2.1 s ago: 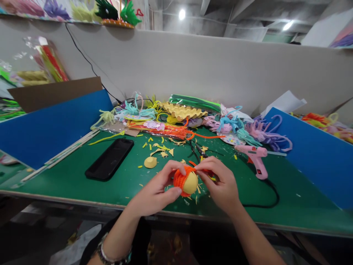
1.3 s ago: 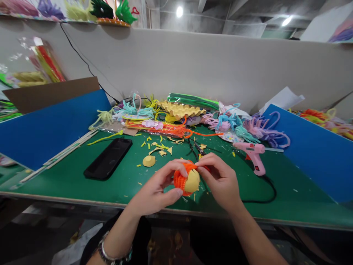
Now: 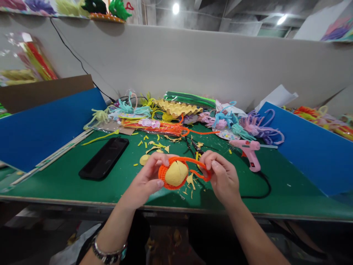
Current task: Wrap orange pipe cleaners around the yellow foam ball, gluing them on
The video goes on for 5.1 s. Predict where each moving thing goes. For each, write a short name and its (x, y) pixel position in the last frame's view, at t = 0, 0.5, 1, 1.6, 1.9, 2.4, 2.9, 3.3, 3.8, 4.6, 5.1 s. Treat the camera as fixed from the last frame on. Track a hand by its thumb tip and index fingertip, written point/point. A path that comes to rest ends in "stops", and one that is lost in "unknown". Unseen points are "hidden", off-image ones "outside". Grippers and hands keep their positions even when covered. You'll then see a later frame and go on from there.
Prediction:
orange pipe cleaner: (196, 163) (195, 158) (191, 162) (191, 161) (185, 163) (187, 164) (188, 170) (191, 170) (191, 169) (194, 168) (188, 167)
left hand: (165, 181)/(165, 167) (162, 179)/(162, 164) (177, 187)/(175, 156) (175, 179)/(181, 156) (176, 167)/(181, 155) (176, 171)/(180, 156) (175, 175)/(182, 159) (177, 177)/(184, 161) (176, 179)/(185, 165) (175, 180)/(184, 165) (173, 172)/(179, 167)
right hand: (208, 161)/(208, 172) (208, 159)/(210, 163) (197, 170)/(187, 157) (184, 177)/(183, 159) (185, 176)/(181, 162) (186, 174)/(183, 158) (190, 169)/(190, 172) (188, 167)/(191, 173) (188, 167)/(191, 172) (188, 166)/(192, 170) (192, 165)/(193, 172)

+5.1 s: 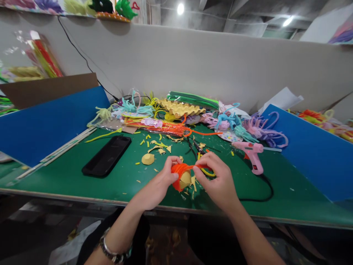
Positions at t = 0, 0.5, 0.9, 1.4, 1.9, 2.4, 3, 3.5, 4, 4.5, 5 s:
yellow foam ball wrapped in orange: (182, 177) (185, 182) (185, 181) (185, 182) (192, 189) (177, 165) (177, 184) (171, 171) (166, 165) (167, 165) (165, 162)
orange pipe cleaner: (191, 168) (194, 168) (191, 169) (195, 166) (194, 173) (187, 173) (196, 164) (176, 132) (162, 121) (166, 131) (162, 129)
pink hot glue gun: (252, 152) (252, 152) (252, 152) (252, 152) (252, 152) (252, 152) (252, 152) (252, 152) (252, 152) (267, 138) (212, 145)
left hand: (176, 172)/(181, 167) (179, 177)/(188, 168) (183, 172)/(190, 169) (180, 178)/(190, 168) (191, 182)/(206, 178) (176, 169)/(183, 156) (179, 177)/(188, 176) (166, 162)/(182, 153) (160, 158)/(170, 146) (160, 159)/(170, 146) (158, 157)/(164, 139)
right hand: (195, 166)/(196, 173) (194, 168)/(190, 168) (196, 166)/(190, 168) (197, 165)/(194, 156) (199, 166)/(194, 170) (193, 173)/(189, 172) (212, 155)/(206, 155) (248, 153)/(240, 152) (251, 154)/(276, 150) (253, 152)/(259, 146) (211, 165)/(222, 153)

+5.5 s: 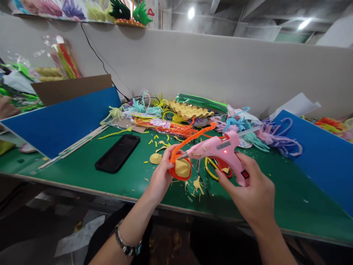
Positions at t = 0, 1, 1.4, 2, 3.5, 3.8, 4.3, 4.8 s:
yellow foam ball wrapped in orange: (181, 168) (182, 168) (181, 167) (179, 165) (174, 161) stops
orange pipe cleaner: (190, 138) (195, 143) (192, 140) (188, 136) (173, 124) (167, 121) stops
pink hot glue gun: (222, 149) (227, 150) (228, 150) (229, 149) (230, 150) (228, 152) (230, 150) (231, 150)
left hand: (176, 164)/(179, 148) (177, 165)/(181, 147) (176, 164)/(181, 146) (173, 162)/(176, 139) (166, 158)/(173, 137) (163, 156)/(171, 135) (165, 157)/(172, 137) (165, 157)/(173, 137)
right hand: (219, 167)/(230, 155) (230, 165)/(233, 153) (234, 165)/(234, 153) (235, 165)/(234, 153) (237, 166)/(237, 154) (236, 167)/(235, 157) (232, 167)/(239, 156) (238, 166)/(239, 156)

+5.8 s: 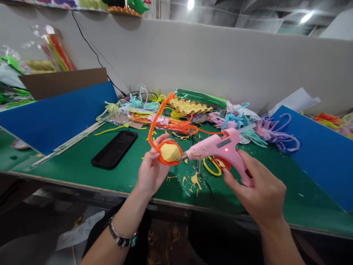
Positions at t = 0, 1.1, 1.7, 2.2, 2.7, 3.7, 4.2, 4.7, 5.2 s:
yellow foam ball wrapped in orange: (170, 153) (173, 157) (162, 150) (160, 149) (165, 153) (165, 153) (166, 153) (168, 156) (174, 163)
orange pipe cleaner: (157, 116) (166, 118) (163, 122) (161, 118) (165, 120) (167, 124) (170, 124) (170, 125) (183, 135)
pink hot glue gun: (222, 146) (245, 141) (270, 145) (258, 157) stops
left hand: (160, 151)/(167, 131) (164, 153)/(170, 132) (155, 148)/(153, 135) (153, 148)/(153, 134) (157, 149)/(162, 131) (158, 149)/(163, 134) (159, 149)/(163, 136) (161, 150)/(165, 137) (168, 156)/(175, 135)
right hand: (228, 164)/(231, 152) (230, 159)/(248, 145) (274, 158)/(273, 153) (261, 168)/(261, 164) (243, 153)/(240, 154) (267, 151)/(263, 157) (236, 155)/(232, 157) (212, 160)/(208, 164) (183, 172)/(180, 175)

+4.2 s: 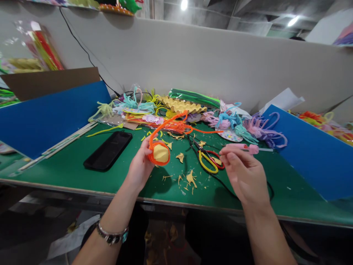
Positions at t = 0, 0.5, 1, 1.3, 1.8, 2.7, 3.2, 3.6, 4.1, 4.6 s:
yellow foam ball wrapped in orange: (161, 153) (162, 155) (169, 162) (167, 161) (164, 158) (180, 171) (183, 177) (183, 179) (183, 180) (180, 178)
orange pipe cleaner: (164, 124) (164, 125) (177, 134) (176, 133) (171, 129) (189, 175) (190, 172) (190, 172) (189, 174) (186, 171)
left hand: (153, 149)/(157, 136) (155, 150)/(160, 137) (162, 155)/(169, 135) (160, 155)/(168, 136) (158, 153)/(164, 138) (176, 175)/(187, 153) (176, 181)/(189, 154) (182, 177)/(190, 155) (179, 179)/(191, 156) (174, 177)/(184, 150)
right hand: (227, 152)/(224, 155) (205, 158)/(202, 162) (178, 171)/(175, 174) (218, 150)/(208, 159) (222, 155)/(216, 158) (198, 178)/(193, 178) (200, 174)/(193, 176) (199, 174)/(192, 175) (198, 175)/(190, 175) (198, 174)/(188, 175)

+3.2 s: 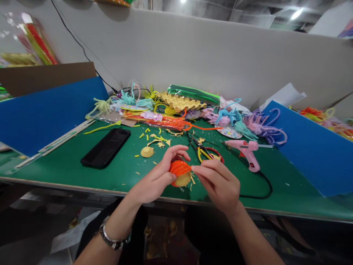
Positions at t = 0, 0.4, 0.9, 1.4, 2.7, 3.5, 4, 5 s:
yellow foam ball wrapped in orange: (181, 174) (181, 176) (181, 177) (178, 175) (173, 169) (194, 173) (194, 178) (188, 174)
orange pipe cleaner: (188, 169) (188, 169) (187, 170) (184, 168) (184, 165) (196, 163) (199, 167) (196, 166)
left hand: (174, 178)/(188, 151) (180, 174)/(189, 151) (177, 176)/(189, 153) (172, 174)/(182, 146) (165, 166)/(170, 136) (187, 155)/(198, 167) (192, 171)/(197, 169) (185, 174)/(196, 165)
right hand: (199, 171)/(191, 172) (197, 170)/(190, 172) (196, 172)/(188, 172) (196, 171)/(186, 172) (192, 171)/(183, 169) (204, 162)/(197, 165) (206, 165)/(198, 166) (203, 166)/(194, 168)

